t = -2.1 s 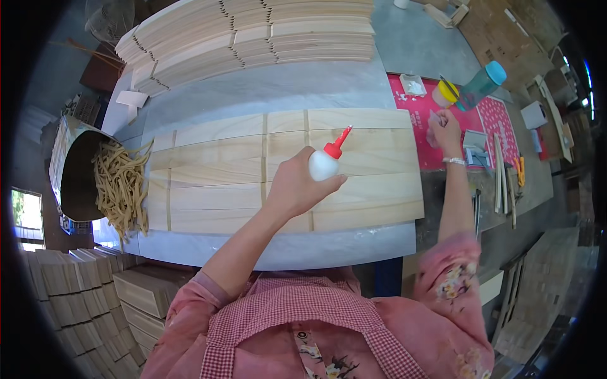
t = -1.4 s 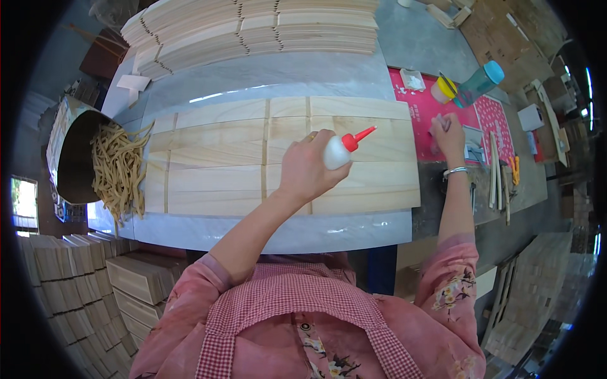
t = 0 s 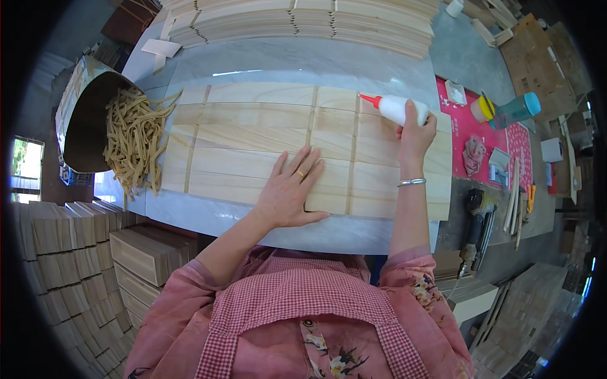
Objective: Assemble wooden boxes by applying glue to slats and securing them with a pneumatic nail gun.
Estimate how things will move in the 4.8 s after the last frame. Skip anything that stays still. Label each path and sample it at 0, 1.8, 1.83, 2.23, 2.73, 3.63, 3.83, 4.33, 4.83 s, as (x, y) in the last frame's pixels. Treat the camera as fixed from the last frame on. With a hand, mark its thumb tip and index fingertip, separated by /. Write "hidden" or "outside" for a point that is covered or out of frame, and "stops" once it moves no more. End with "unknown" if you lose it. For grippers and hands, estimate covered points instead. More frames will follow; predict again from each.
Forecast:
white glue bottle with red nozzle: (400, 110) (377, 128) (374, 123) (359, 98) (356, 167) (337, 149) (277, 102) (250, 82) (240, 124)
left hand: (326, 213)/(322, 162) (308, 207)/(305, 154) (303, 207)/(299, 154) (280, 207)/(278, 158) (281, 202)/(277, 156) (205, 126)/(204, 103) (195, 118)/(195, 98) (194, 117)/(194, 101) (195, 121)/(193, 103)
right hand: (411, 103)/(417, 111) (389, 127)/(396, 130) (385, 120)/(393, 125) (365, 92)/(380, 99) (362, 164)/(377, 163) (344, 150)/(352, 140) (272, 97)/(289, 93) (242, 76)/(264, 76) (231, 116)/(253, 112)

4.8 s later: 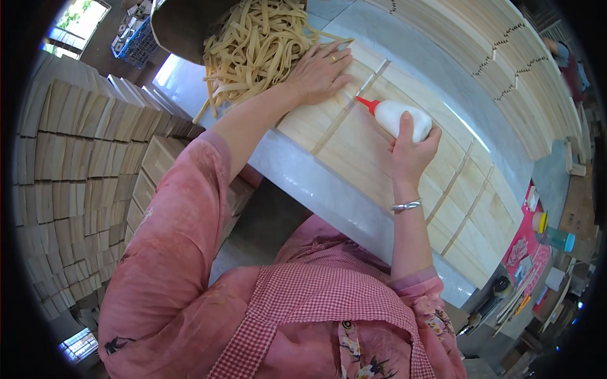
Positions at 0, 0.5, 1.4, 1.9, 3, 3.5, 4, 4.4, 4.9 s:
white glue bottle with red nozzle: (400, 119) (377, 149) (496, 243) (526, 216) (529, 225) stops
grooved wooden slat that folds into a frame: (379, 188) (379, 188) (379, 188) (379, 188) (415, 164) (445, 163) (451, 173) (441, 187) (421, 211)
left hand: (345, 78)/(351, 58) (335, 94)/(342, 70) (304, 78)/(308, 61) (297, 107)/(308, 85) (359, 137)/(381, 114) (345, 159)/(352, 144) (366, 177)/(382, 162) (385, 184)/(407, 174) (399, 182)/(409, 174)
right hand: (409, 112)/(421, 120) (382, 145)/(400, 147) (501, 260)/(506, 253) (521, 223)/(525, 231) (478, 239)/(488, 229) (496, 254)/(502, 250) (476, 262)/(479, 249) (444, 268)/(444, 265) (415, 256)/(420, 257)

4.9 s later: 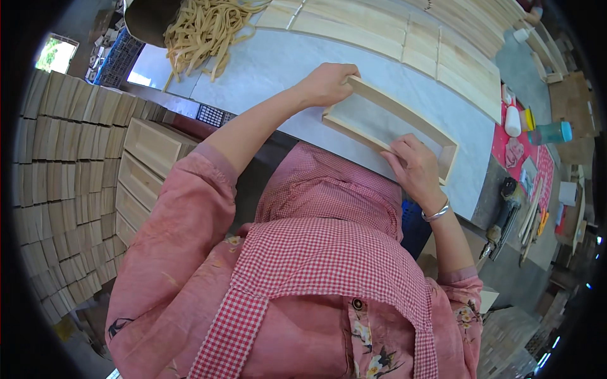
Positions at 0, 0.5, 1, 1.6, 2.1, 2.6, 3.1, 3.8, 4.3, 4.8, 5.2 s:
grooved wooden slat that folds into a frame: (391, 130) (393, 131) (386, 129) (404, 126) (401, 122) (408, 130) (385, 134) (398, 126) (401, 133) stops
tan rubber band: hidden hidden hidden hidden hidden hidden hidden (328, 50) (385, 67) (355, 88) (369, 92)
left hand: (344, 86)/(354, 81) (348, 88)/(353, 78) (319, 130)/(343, 73) (341, 132)/(354, 79) (336, 132)/(351, 77) (346, 131)/(360, 84) (356, 140)/(356, 130) (357, 137)/(368, 93) (342, 139)/(353, 79) (342, 137)/(357, 78) (340, 134)/(359, 86)
right hand: (387, 154)/(393, 153) (388, 153)/(393, 149) (404, 164)/(423, 128) (438, 162)/(456, 130) (337, 112)/(350, 110) (352, 135)/(346, 125) (254, 58)/(248, 53) (315, 31)/(318, 31) (384, 66)/(385, 65) (362, 91)/(360, 90) (356, 116)/(358, 118)

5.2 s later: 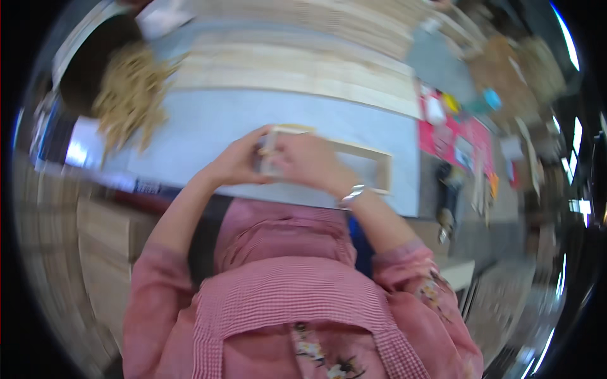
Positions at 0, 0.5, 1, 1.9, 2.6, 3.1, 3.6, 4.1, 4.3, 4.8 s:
grooved wooden slat that folds into a frame: (327, 161) (326, 161) (320, 163) (316, 163) (310, 163) (310, 171) (316, 156) (313, 145) (311, 149) (305, 159)
tan rubber band: (285, 133) (313, 168) (318, 186) (314, 187) (311, 187) (317, 159) (323, 131) hidden hidden hidden
left hand: (267, 178)/(275, 128) (262, 173)/(267, 121) (258, 180)/(262, 128) (246, 166)/(252, 159) (237, 160)/(238, 152) (240, 180)/(242, 166) (240, 169)/(245, 152) (244, 163)/(246, 146) (245, 166)/(247, 147) (242, 170)/(242, 144)
right hand: (277, 159)/(280, 160) (332, 209)/(334, 210) (390, 183)/(391, 161) (384, 180)/(377, 174) (385, 183)/(378, 177) (375, 198)/(372, 184) (381, 188)/(382, 167) (377, 168)/(377, 154) (375, 171)/(376, 160) (403, 140)/(409, 130)

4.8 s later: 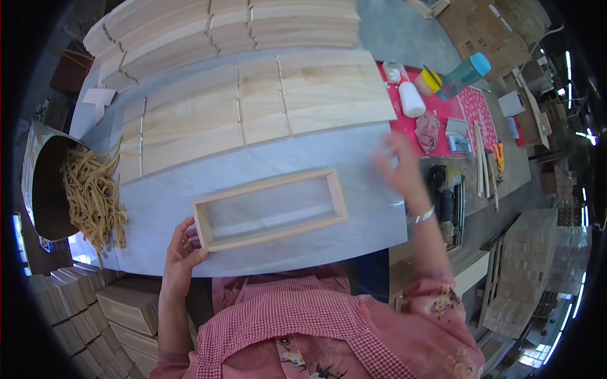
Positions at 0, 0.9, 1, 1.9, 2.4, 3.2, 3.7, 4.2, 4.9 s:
white glue bottle with red nozzle: (410, 99) (291, 182) (295, 195) (319, 222) (286, 219) (314, 167) (272, 191) (272, 190) (282, 186)
crumpled pink rag: (428, 132) (428, 132) (428, 132) (397, 152) (425, 126) stops
left hand: (205, 254)/(198, 224) (320, 205)/(315, 172) (321, 211)/(316, 182) (324, 249)/(318, 217) (314, 244)/(305, 194) (298, 256)/(291, 232) stops
right hand: (377, 157)/(382, 140) (330, 185)/(329, 162) (369, 144)/(374, 128) (389, 159)/(403, 145) (361, 170)/(369, 141) (312, 228)/(329, 183) (254, 227)/(255, 195) stops

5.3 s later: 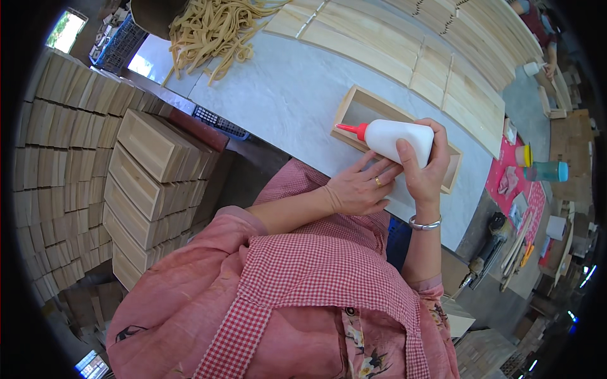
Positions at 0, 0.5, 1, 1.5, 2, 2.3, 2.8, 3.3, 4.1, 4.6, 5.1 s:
white glue bottle with red nozzle: (396, 140) (400, 121) (413, 113) (454, 149) (481, 180) (486, 188) (478, 219) (471, 227) (392, 163) (439, 197) (470, 227)
right hand: (399, 142)/(418, 122) (403, 125)/(422, 108) (414, 114)/(434, 102) (456, 148)/(475, 143) (484, 179)/(498, 178) (490, 188)/(503, 188) (483, 220)/(497, 219) (477, 227)/(490, 225) (394, 165)/(417, 154) (443, 199)/(462, 193) (476, 228)/(488, 227)

